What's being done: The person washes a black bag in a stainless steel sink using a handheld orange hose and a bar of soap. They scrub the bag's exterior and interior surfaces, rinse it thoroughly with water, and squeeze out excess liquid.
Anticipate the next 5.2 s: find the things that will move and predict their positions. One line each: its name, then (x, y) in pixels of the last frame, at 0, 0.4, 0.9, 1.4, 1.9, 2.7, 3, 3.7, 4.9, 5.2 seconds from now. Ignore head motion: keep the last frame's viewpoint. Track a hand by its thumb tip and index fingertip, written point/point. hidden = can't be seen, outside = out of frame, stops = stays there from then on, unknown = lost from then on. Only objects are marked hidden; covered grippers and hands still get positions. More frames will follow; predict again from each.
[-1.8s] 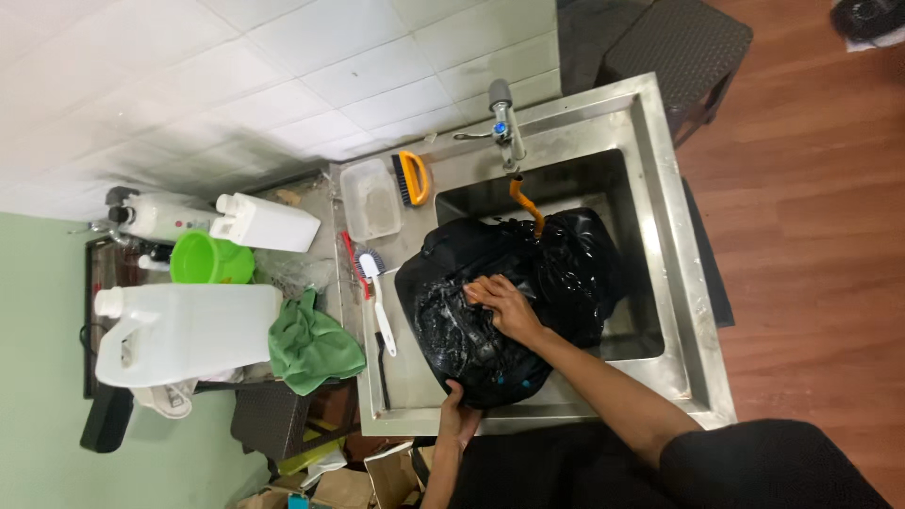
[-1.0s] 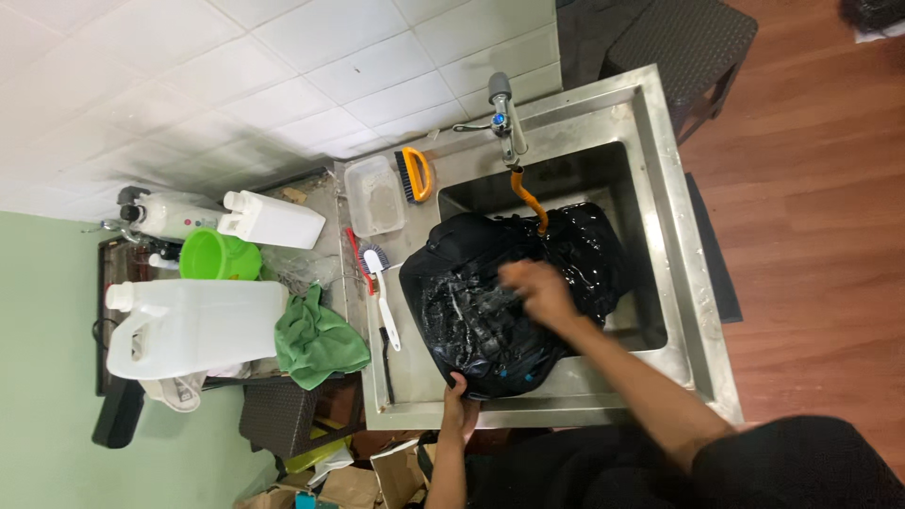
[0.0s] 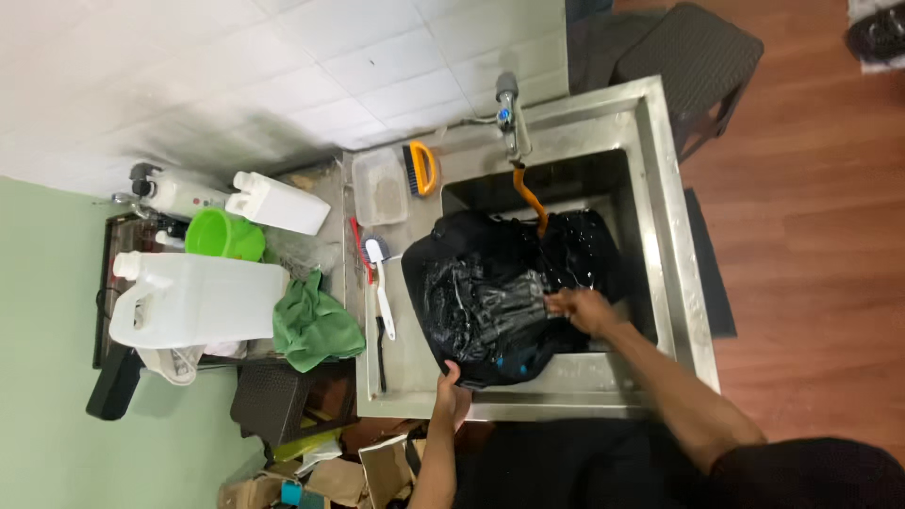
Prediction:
small wooden scrub brush: (557, 304) (523, 285) (479, 292) (537, 260) (479, 260) (479, 308) (496, 313) (515, 326) (490, 339) (462, 315)
left hand: (450, 356)/(445, 366) (450, 361)/(459, 344) (453, 360)/(463, 347) (459, 365)/(463, 352) (464, 366)/(467, 352) (464, 369)/(465, 349) (460, 366)/(467, 353) (451, 362)/(459, 355) (457, 355)/(462, 347) (470, 355)/(453, 339)
right hand: (561, 309)/(545, 302) (535, 299)/(518, 287) (506, 308)/(466, 291) (535, 260)/(531, 247) (482, 276)/(481, 248) (497, 321)/(466, 306) (501, 323)/(484, 307) (516, 343)/(503, 325) (494, 353)/(479, 341) (478, 333)/(466, 309)

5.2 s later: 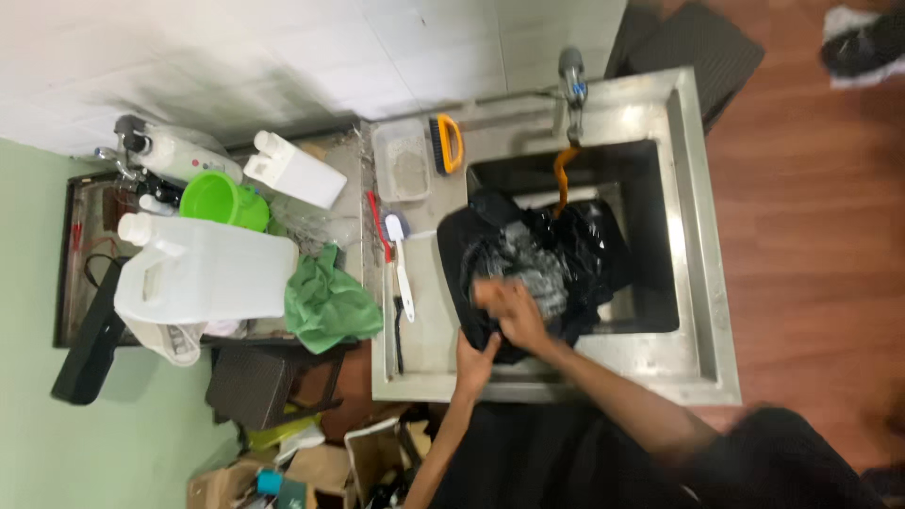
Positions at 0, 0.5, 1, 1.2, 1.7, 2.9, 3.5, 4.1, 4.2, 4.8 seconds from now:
small wooden scrub brush: (486, 293) (464, 294) (475, 224) (481, 225) (462, 242) (480, 332) (514, 303) (508, 307) (488, 323) (497, 236)
left hand: (498, 332)/(478, 316) (505, 322)/(485, 310) (515, 325)/(489, 294) (517, 325)/(490, 296) (504, 327)/(477, 302) (506, 354)/(488, 322) (492, 344)/(488, 315) (485, 348)/(488, 326) (483, 346)/(487, 328) (481, 347)/(490, 317)
right hand: (501, 311)/(492, 286) (483, 306)/(461, 305) (480, 238)/(475, 229) (505, 241)/(475, 228) (484, 264)/(450, 243) (499, 343)/(467, 336) (522, 324)/(505, 321) (502, 322)/(498, 305) (491, 330)/(488, 314) (500, 255)/(494, 228)

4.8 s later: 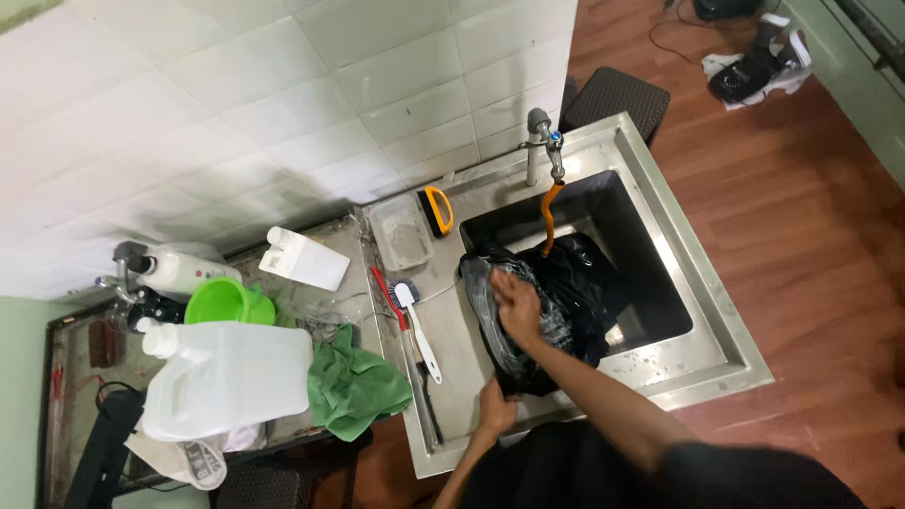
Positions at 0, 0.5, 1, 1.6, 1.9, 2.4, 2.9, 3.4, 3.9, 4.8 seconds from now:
small wooden scrub brush: (501, 281) (513, 272) (509, 317) (549, 331) (523, 324) (531, 308) (524, 359) (493, 334) (485, 336) (502, 364)
left hand: (510, 395)/(511, 363) (509, 397)/(507, 370) (504, 399)/(501, 368) (504, 399)/(496, 381) (502, 399)/(507, 408) (509, 413)/(500, 393) (511, 401)/(508, 395) (508, 393)/(509, 391) stops
right hand: (507, 298)/(497, 274) (523, 290)/(503, 265) (509, 331)/(499, 308) (545, 336)/(541, 329) (526, 335)/(515, 321) (532, 310)/(531, 301) (534, 369)/(517, 352) (505, 342)/(485, 339) (489, 362)/(490, 357) (515, 365)/(507, 376)

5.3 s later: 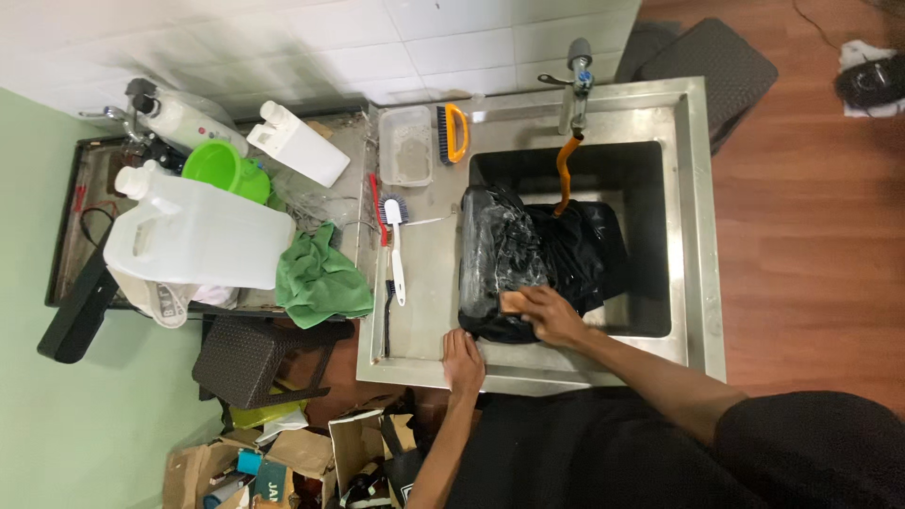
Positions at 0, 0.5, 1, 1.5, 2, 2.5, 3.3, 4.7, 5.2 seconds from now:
black bag: (537, 263) (539, 262) (540, 265) (531, 265) (523, 265) (524, 262) (522, 258) (509, 255) (507, 257)
small wooden scrub brush: (513, 303) (478, 309) (502, 295) (536, 269) (533, 229) (497, 189) (499, 279) (494, 255) (482, 243)
left hand: (466, 333)/(469, 332) (465, 334)/(468, 332) (464, 332)/(466, 330) (463, 339)/(466, 344) (461, 343)/(461, 356) (466, 336)/(467, 342) (448, 322)/(455, 330) (462, 265)/(445, 255) (460, 271)/(457, 265)
right hand: (523, 314)/(507, 299) (496, 348)/(466, 317) (500, 303)/(496, 282) (527, 273)/(537, 280) (526, 246)/(534, 226) (508, 203)/(491, 174) (502, 278)/(493, 271) (496, 263)/(498, 237) (475, 253)/(471, 230)

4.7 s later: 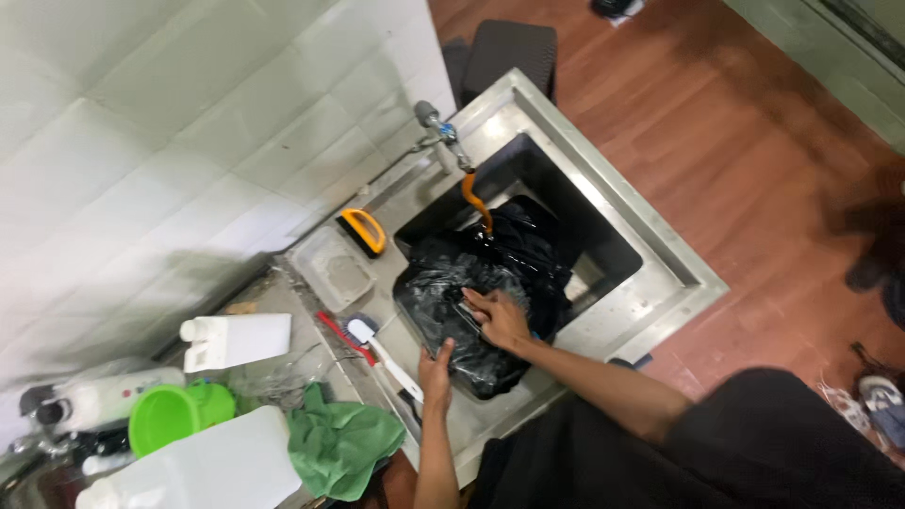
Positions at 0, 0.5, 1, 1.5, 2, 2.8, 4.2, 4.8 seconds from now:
small wooden scrub brush: (472, 304) (457, 302) (457, 320) (495, 315) (461, 316) (469, 300) (478, 306) (495, 312)
right hand: (479, 309)/(465, 287) (457, 314)/(440, 299) (464, 334)/(446, 319) (502, 320)/(482, 303) (470, 323)/(449, 308) (478, 312)/(456, 298) (486, 321)/(488, 317) (502, 326)/(489, 315)

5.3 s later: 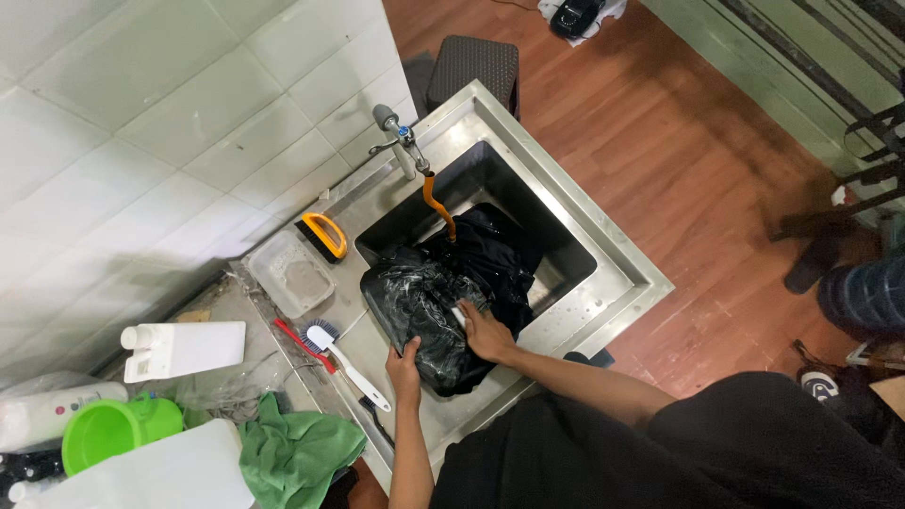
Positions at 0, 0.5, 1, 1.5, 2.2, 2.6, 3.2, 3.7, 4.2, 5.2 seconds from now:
black bag: (450, 297) (452, 298) (452, 301) (451, 302) (453, 302) (452, 302) (455, 297) (452, 306) (451, 316) (468, 287)
small wooden scrub brush: (462, 314) (471, 318) (469, 328) (474, 338) (474, 348) (471, 344) (475, 332) hidden hidden (528, 281)
left hand: (420, 335)/(407, 329) (420, 335)/(409, 327) (418, 336)/(409, 329) (419, 338)/(409, 330) (419, 339)/(406, 331) (418, 336)/(404, 330) (426, 332)/(399, 342) (424, 338)/(391, 358) (420, 340)/(389, 366) (383, 219)/(388, 193)
right hand: (468, 315)/(461, 296) (467, 323)/(472, 303) (466, 329)/(463, 315) (463, 331)/(467, 321) (456, 336)/(462, 328) (453, 340)/(461, 335) (467, 328)/(478, 330) (488, 250)/(495, 244) (511, 263)/(505, 245) (522, 276)/(522, 262)

